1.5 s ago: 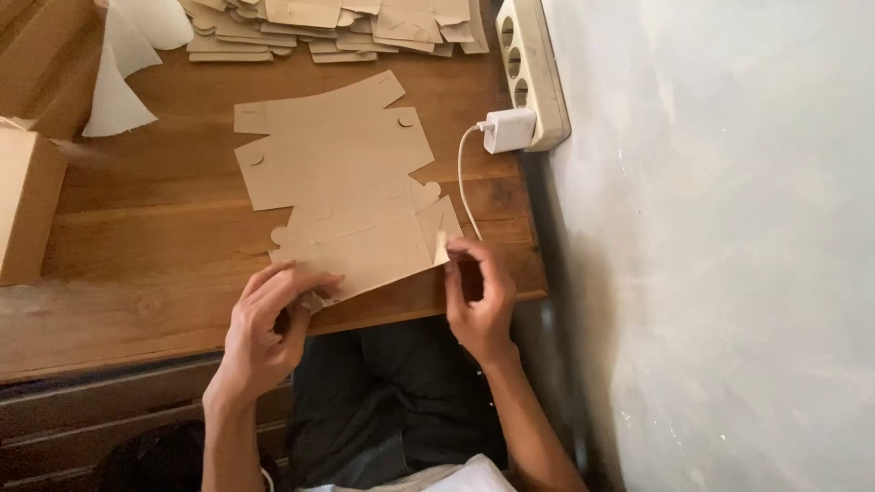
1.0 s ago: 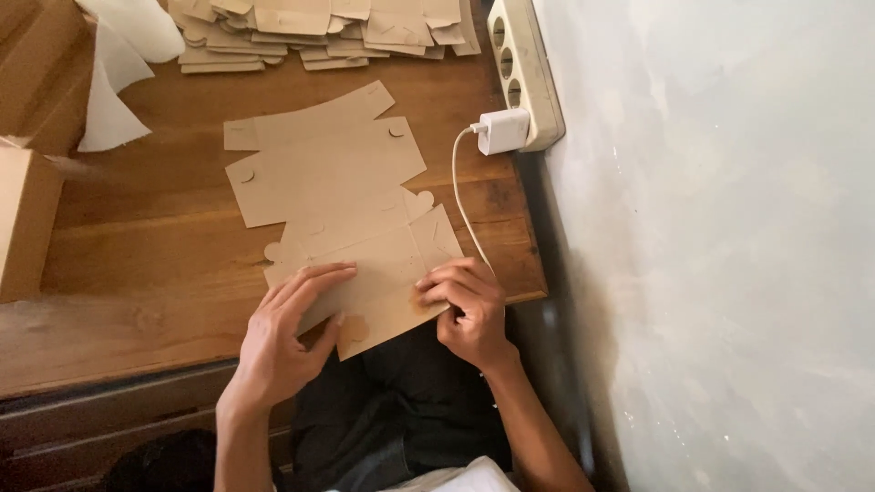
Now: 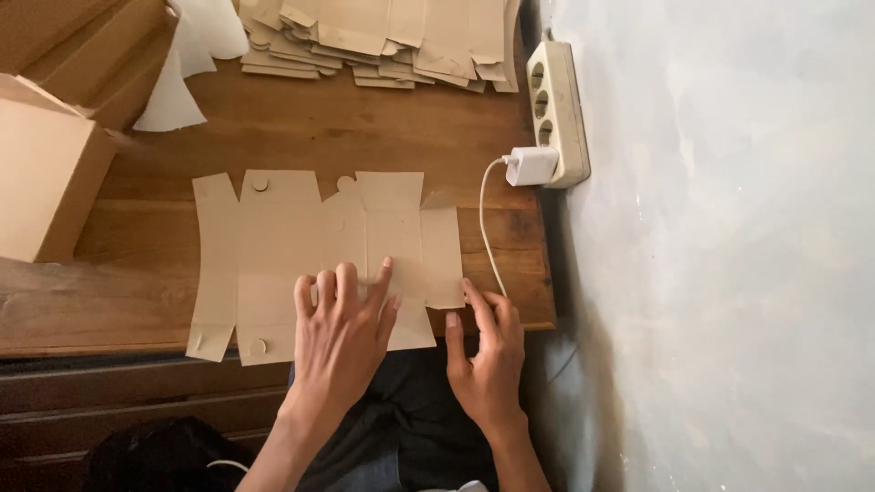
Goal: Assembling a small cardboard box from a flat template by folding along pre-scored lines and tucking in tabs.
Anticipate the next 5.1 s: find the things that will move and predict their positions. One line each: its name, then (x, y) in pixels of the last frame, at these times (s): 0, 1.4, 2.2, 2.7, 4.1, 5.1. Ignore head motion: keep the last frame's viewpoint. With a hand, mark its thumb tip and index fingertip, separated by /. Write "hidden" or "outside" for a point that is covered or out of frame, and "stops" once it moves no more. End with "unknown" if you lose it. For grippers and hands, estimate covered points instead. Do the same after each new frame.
flat die-cut cardboard box template: (325, 262) (309, 263) (322, 267) (290, 268) (322, 266) (328, 264)
left hand: (394, 299)/(385, 261) (431, 293)/(406, 193) (377, 303)/(376, 232) (320, 244)/(329, 164) (385, 283)/(370, 217) (388, 286)/(375, 220)
right hand: (452, 317)/(462, 281) (435, 299)/(429, 275) (441, 292)/(443, 268) (370, 309)/(364, 293) (408, 308)/(403, 276) (394, 212)/(415, 210)

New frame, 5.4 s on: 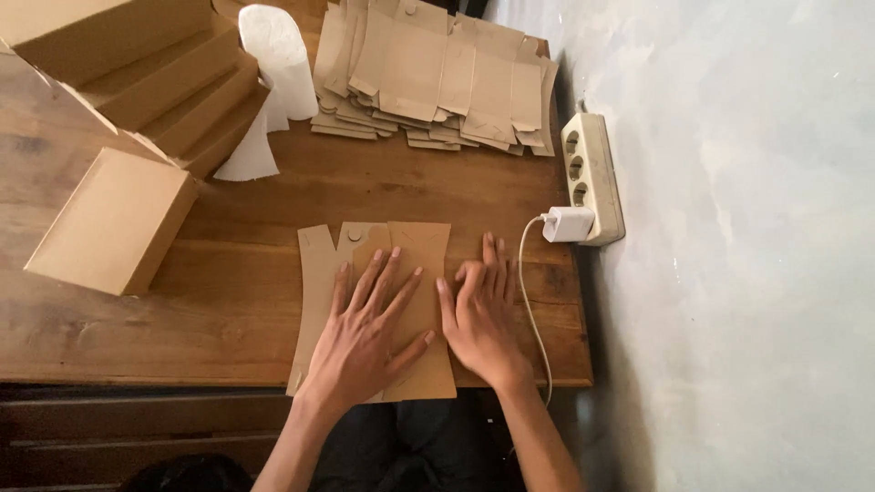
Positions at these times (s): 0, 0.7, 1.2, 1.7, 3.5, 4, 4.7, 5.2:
left hand: (433, 336)/(423, 268) (431, 334)/(421, 266) (428, 333)/(418, 270) (431, 334)/(415, 270) (348, 473)/(351, 474) (429, 343)/(415, 283) (426, 336)/(416, 286) (429, 333)/(414, 283)
right hand: (440, 285)/(458, 286) (438, 319)/(457, 316) (436, 259)/(457, 256) (436, 327)/(456, 321) (441, 269)/(455, 239) (438, 304)/(457, 256) (436, 277)/(454, 247) (440, 301)/(456, 263)

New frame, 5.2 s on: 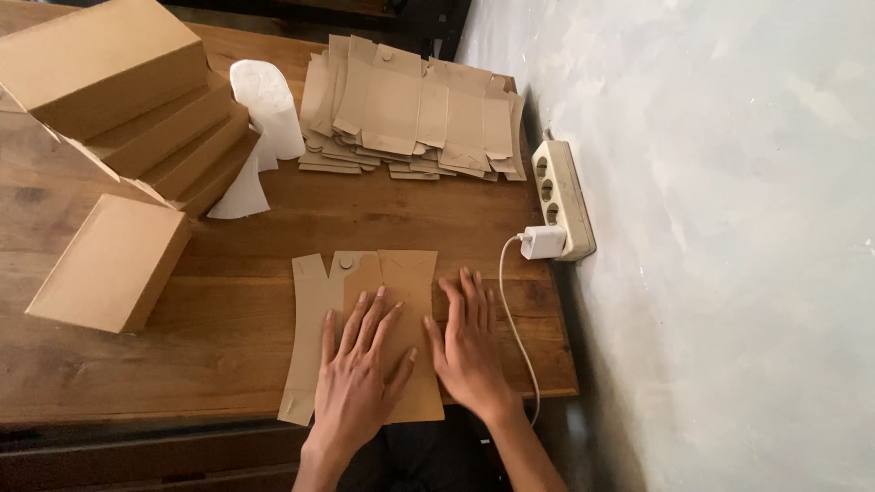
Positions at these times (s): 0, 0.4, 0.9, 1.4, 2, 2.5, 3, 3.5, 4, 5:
left hand: (417, 352)/(400, 304) (413, 352)/(400, 305) (415, 353)/(399, 305) (413, 352)/(398, 304) (412, 354)/(399, 305) (411, 354)/(396, 305) (411, 356)/(398, 306) (367, 368)/(338, 305) (371, 356)/(326, 295) (371, 357)/(334, 295)
right hand: (426, 320)/(439, 283) (426, 359)/(440, 318) (428, 286)/(440, 253) (427, 342)/(437, 301) (427, 321)/(436, 283) (425, 304)/(437, 266) (428, 356)/(440, 314) (423, 295)/(437, 265) (428, 359)/(442, 312) (425, 300)/(442, 265)

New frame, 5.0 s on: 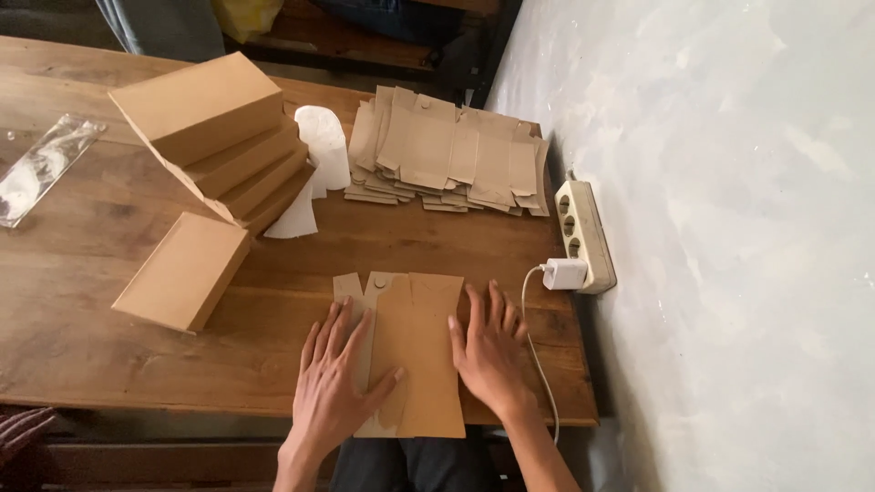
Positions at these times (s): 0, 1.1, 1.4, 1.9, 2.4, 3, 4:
flat die-cut cardboard box template: (402, 355) (366, 329) (400, 342) (411, 344) (407, 346) (424, 343) (436, 357)
left hand: (400, 370)/(371, 309) (383, 336)/(400, 291) (457, 383)/(472, 351) (397, 357)/(402, 324) (350, 358)/(304, 329) (360, 367)/(357, 323) (398, 380)/(387, 326)
right hand: (452, 321)/(468, 289) (421, 366)/(418, 325) (518, 350)/(507, 323) (449, 367)/(444, 336) (428, 378)/(422, 338) (400, 378)/(395, 332) (430, 360)/(436, 313)

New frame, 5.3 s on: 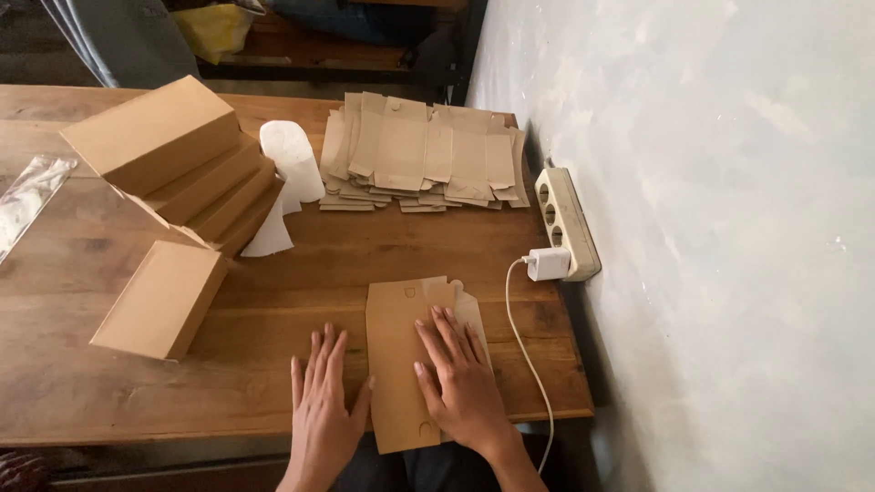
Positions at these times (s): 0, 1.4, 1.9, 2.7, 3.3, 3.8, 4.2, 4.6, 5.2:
left hand: (371, 378)/(344, 332) (377, 346)/(367, 307) (384, 379)/(371, 333) (378, 312)/(366, 280) (377, 390)/(366, 349) (373, 338)/(362, 302) (377, 308)/(363, 276) (376, 364)/(364, 322) (370, 351)/(355, 308)

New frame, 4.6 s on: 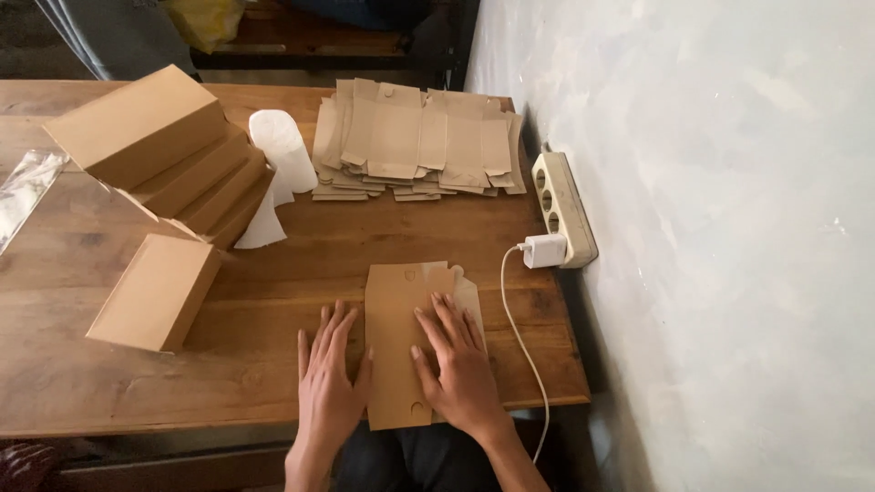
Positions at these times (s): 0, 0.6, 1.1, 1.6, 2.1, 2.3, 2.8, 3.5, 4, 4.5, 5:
flat die-cut cardboard box template: (420, 346) (419, 347) (419, 347) (419, 345) (421, 348) (420, 347) (420, 346) (424, 347) (420, 343) (420, 344) (368, 349)
left hand: (369, 353)/(356, 312) (363, 340)/(348, 298) (364, 311)/(352, 273) (366, 371)/(354, 327) (371, 305)/(356, 268) (372, 310)/(360, 274) (369, 380)/(354, 331) (374, 301)/(354, 264) (448, 348)/(437, 281) (394, 346)/(384, 256) (455, 437)/(453, 352)
right hand: (413, 350)/(416, 310) (414, 351)/(417, 313) (415, 351)/(417, 314) (414, 350)/(414, 315) (425, 347)/(424, 317) (435, 343)/(437, 309) (474, 329)/(472, 303) (473, 333)/(469, 313) (473, 335)/(468, 310) (471, 335)/(463, 314) (469, 334)/(460, 324)

